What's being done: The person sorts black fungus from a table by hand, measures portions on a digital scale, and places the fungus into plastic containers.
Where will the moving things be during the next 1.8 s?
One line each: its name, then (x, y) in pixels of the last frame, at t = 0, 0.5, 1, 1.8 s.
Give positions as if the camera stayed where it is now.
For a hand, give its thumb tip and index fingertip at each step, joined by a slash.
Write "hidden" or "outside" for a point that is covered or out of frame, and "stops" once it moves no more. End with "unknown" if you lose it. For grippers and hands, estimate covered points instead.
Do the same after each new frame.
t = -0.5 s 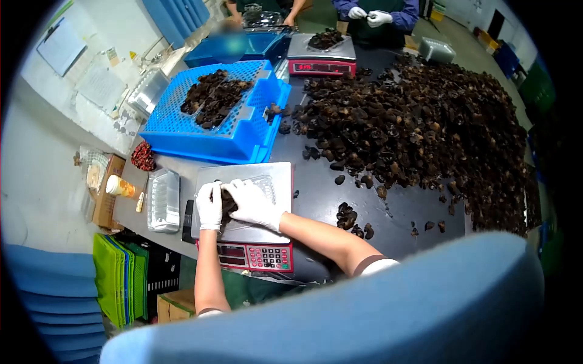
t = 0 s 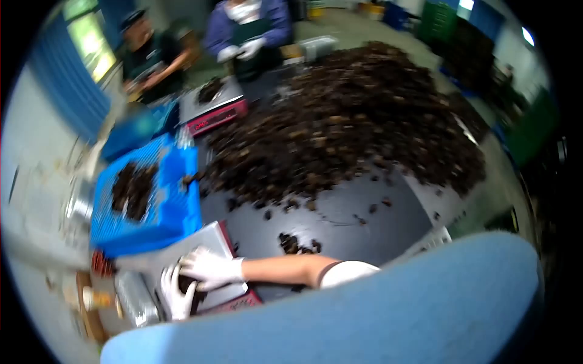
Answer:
handful of black fungus: (189, 287) hidden hidden (195, 274)
left hand: (192, 282)/(180, 264) (293, 258)/(294, 238) (315, 269)/(317, 252) (307, 287)/(304, 275)
right hand: (200, 286)/(185, 270) (278, 275)/(272, 261) (301, 273)/(298, 264) (343, 257)/(342, 251)

